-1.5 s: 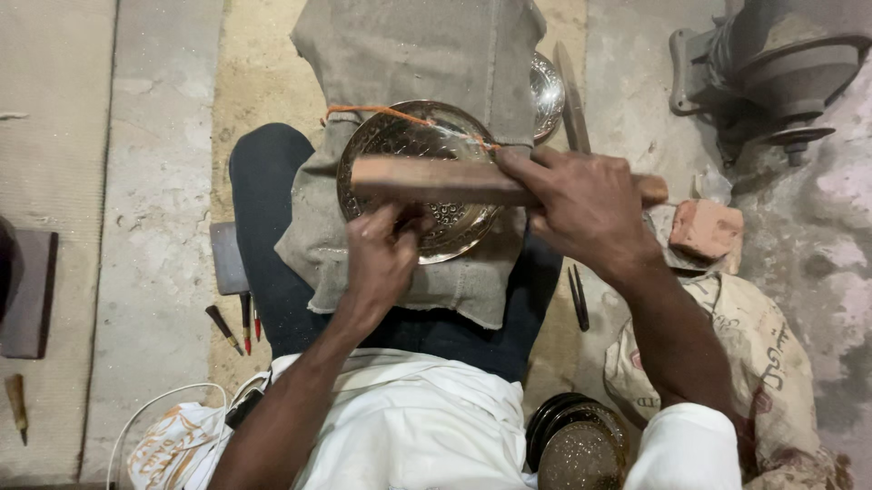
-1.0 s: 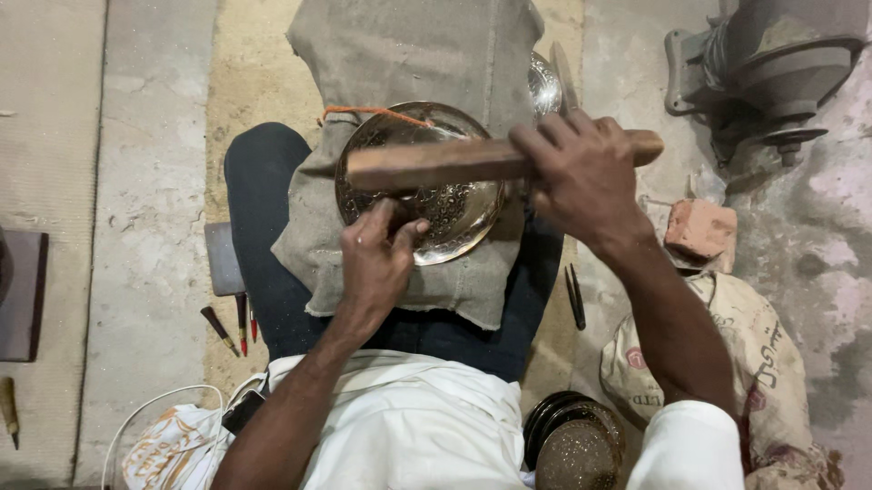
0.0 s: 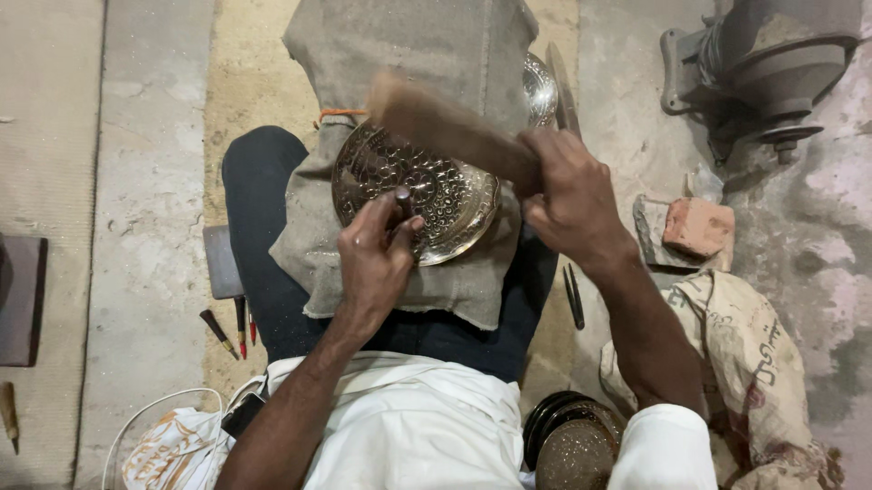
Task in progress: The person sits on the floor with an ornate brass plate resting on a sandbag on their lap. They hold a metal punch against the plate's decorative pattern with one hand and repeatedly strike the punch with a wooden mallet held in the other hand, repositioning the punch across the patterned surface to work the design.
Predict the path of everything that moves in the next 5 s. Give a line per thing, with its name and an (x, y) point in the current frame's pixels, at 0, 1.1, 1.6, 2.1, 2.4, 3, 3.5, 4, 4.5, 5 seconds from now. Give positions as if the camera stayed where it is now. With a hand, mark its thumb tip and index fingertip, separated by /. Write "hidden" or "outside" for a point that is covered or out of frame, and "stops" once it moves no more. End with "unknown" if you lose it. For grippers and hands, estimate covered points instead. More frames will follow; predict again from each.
wooden mallet stick: (484, 150) (518, 192) (518, 283) (487, 293) (508, 289) (505, 283) (525, 286) (505, 287) (518, 286) (493, 282)
small metal punch: (403, 200) (373, 180) (437, 218) (437, 222) (436, 214) (434, 212) (444, 215) (444, 212) stops
left hand: (402, 221)/(403, 201) (402, 197)/(396, 164) (421, 225)/(444, 227) (414, 228)/(448, 221) (421, 232)/(450, 215) (418, 227)/(446, 212) (421, 223)/(458, 209) (415, 220)/(453, 211) (426, 216)/(460, 205) (418, 213)/(451, 211)
right hand: (538, 187)/(523, 142) (559, 228)/(564, 182) (491, 327)/(508, 298) (468, 335)/(474, 320) (491, 328)/(496, 314) (485, 325)/(489, 307) (484, 324)/(493, 299) (485, 329)/(493, 305) (495, 330)/(500, 313) (480, 326)/(487, 317)

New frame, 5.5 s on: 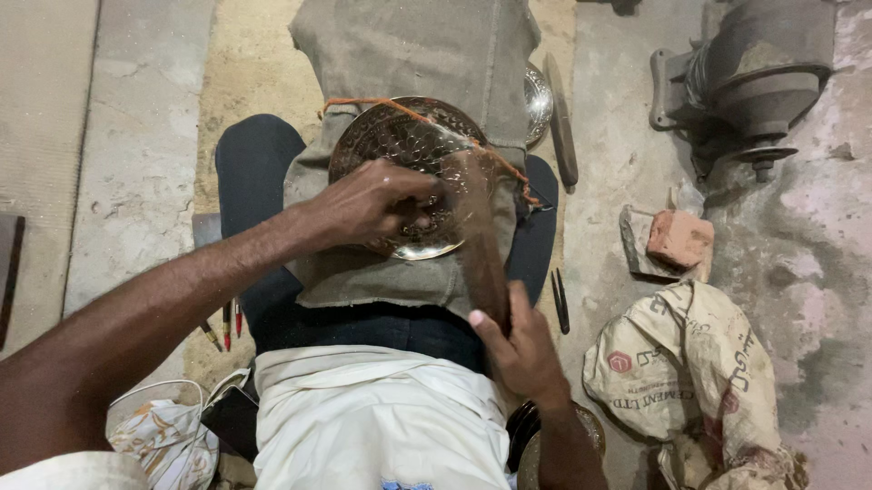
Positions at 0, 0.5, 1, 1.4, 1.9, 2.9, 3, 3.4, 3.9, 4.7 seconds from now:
wooden mallet stick: (485, 269) (511, 266) (540, 271) (538, 274) (540, 244) (583, 229) (579, 232) (561, 226) (519, 227) (518, 216)
small metal punch: (432, 200) (435, 198) (436, 198) (438, 197) (438, 190) stops
left hand: (415, 208)/(446, 200) (403, 206)/(448, 190) (400, 203)/(448, 190) (404, 205)/(448, 192) (421, 207)/(445, 184) (426, 206)/(451, 183) (425, 204)/(450, 182) (423, 202)/(447, 177) stops
right hand: (471, 315)/(481, 307) (492, 309)/(501, 293) (502, 313)/(497, 306) (500, 315)/(503, 300) (521, 293)/(526, 273) (545, 245)/(573, 228) (542, 260)/(556, 223) (537, 256)/(560, 224) (533, 267)/(544, 224) (517, 268)/(534, 216)

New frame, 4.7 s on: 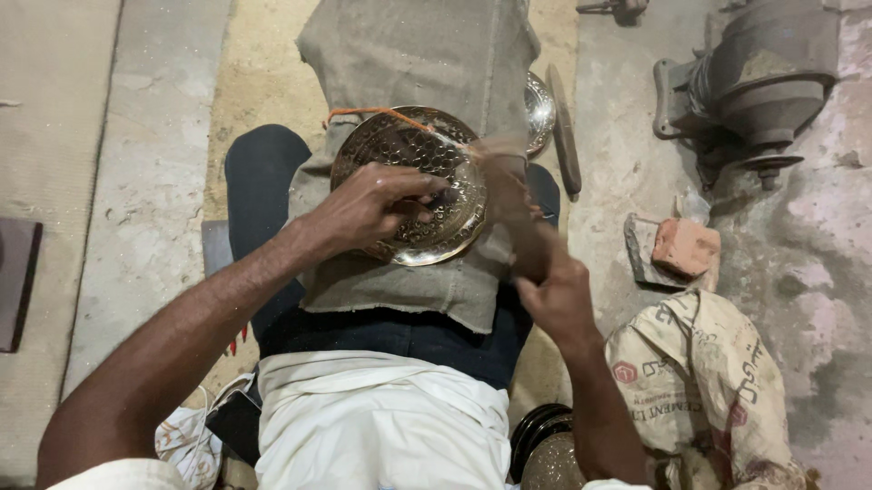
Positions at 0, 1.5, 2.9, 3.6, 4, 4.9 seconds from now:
wooden mallet stick: (522, 225) (487, 172) (517, 166) (473, 179) (509, 111) (485, 180)
small metal punch: (441, 195) (425, 189) (440, 177) (379, 145) (362, 173) (401, 197)
left hand: (421, 212)/(444, 186) (421, 198)/(440, 179) (422, 201)/(437, 175) (393, 175)/(394, 148) (380, 205)/(375, 165) (399, 222)/(407, 191)
right hand: (521, 276)/(537, 225) (539, 208)/(528, 172) (510, 217)/(523, 180) (472, 231)/(493, 200) (486, 176)/(513, 144) (528, 233)/(519, 180)

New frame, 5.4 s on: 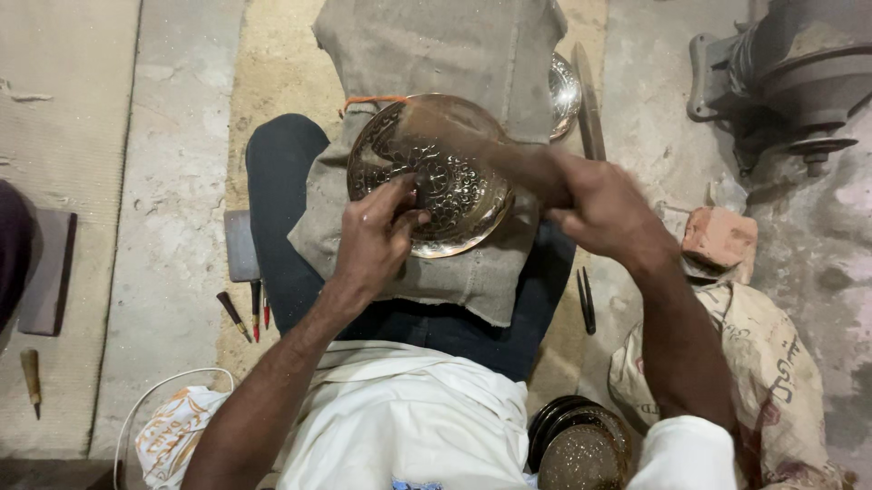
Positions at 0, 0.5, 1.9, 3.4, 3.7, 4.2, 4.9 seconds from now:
wooden mallet stick: (511, 161) (494, 175) (506, 196) (526, 159) (495, 191) (487, 176) (508, 167)
left hand: (415, 211)/(422, 182) (409, 211)/(419, 181) (407, 211)/(413, 202) (411, 206)/(421, 179) (416, 212)/(418, 193) (400, 204)/(423, 180) (416, 205)/(427, 180)
right hand: (556, 211)/(535, 158) (538, 202)/(517, 161) (541, 224)/(521, 184) (536, 229)/(536, 172) (525, 235)/(517, 186) (525, 231)/(519, 174) (522, 232)/(522, 170)

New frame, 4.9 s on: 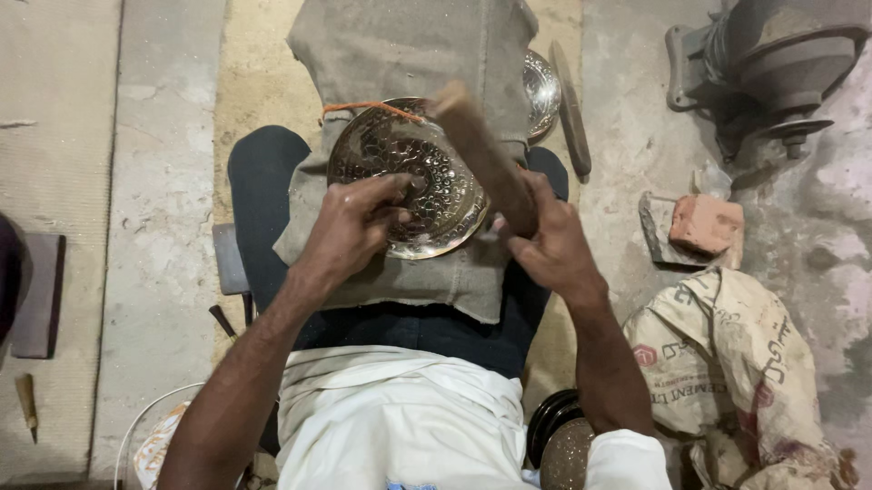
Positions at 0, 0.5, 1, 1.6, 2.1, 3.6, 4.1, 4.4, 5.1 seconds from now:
wooden mallet stick: (493, 166) (489, 197) (499, 196) (523, 194) (522, 198) (510, 214) (520, 204) (515, 204) (509, 262)
small metal punch: (413, 186) (405, 194) (408, 194) (424, 181) (425, 180) (421, 179) (424, 177) (423, 175) (434, 180)
left hand: (405, 209)/(414, 184) (404, 208)/(412, 195) (406, 207)/(412, 196) (412, 205)/(426, 178) (412, 204)/(426, 177) (412, 203)/(430, 179) (410, 197)/(430, 176) (414, 191)/(429, 172) (423, 196)/(452, 183)
right hand: (511, 230)/(506, 169) (535, 236)/(513, 186) (550, 235)/(531, 182) (535, 242)/(544, 201) (546, 249)/(549, 203) (527, 258)/(535, 213) (536, 247)/(538, 209) (521, 252)/(535, 215) (497, 309)/(503, 298)

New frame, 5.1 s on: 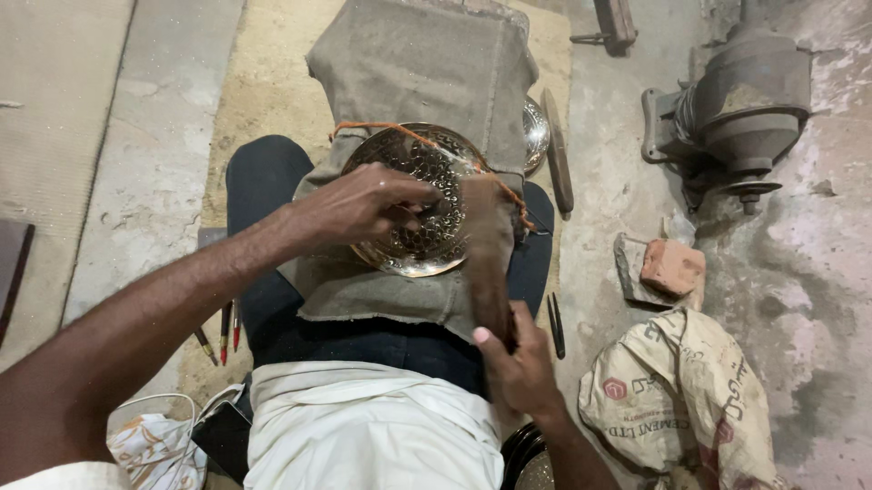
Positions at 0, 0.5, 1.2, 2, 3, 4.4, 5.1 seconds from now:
right hand: (477, 334)/(482, 325) (488, 329)/(494, 311) (469, 343)/(483, 326) (475, 344)/(485, 335) (477, 342)/(484, 336) (486, 335)/(489, 311) (483, 338)/(490, 321)

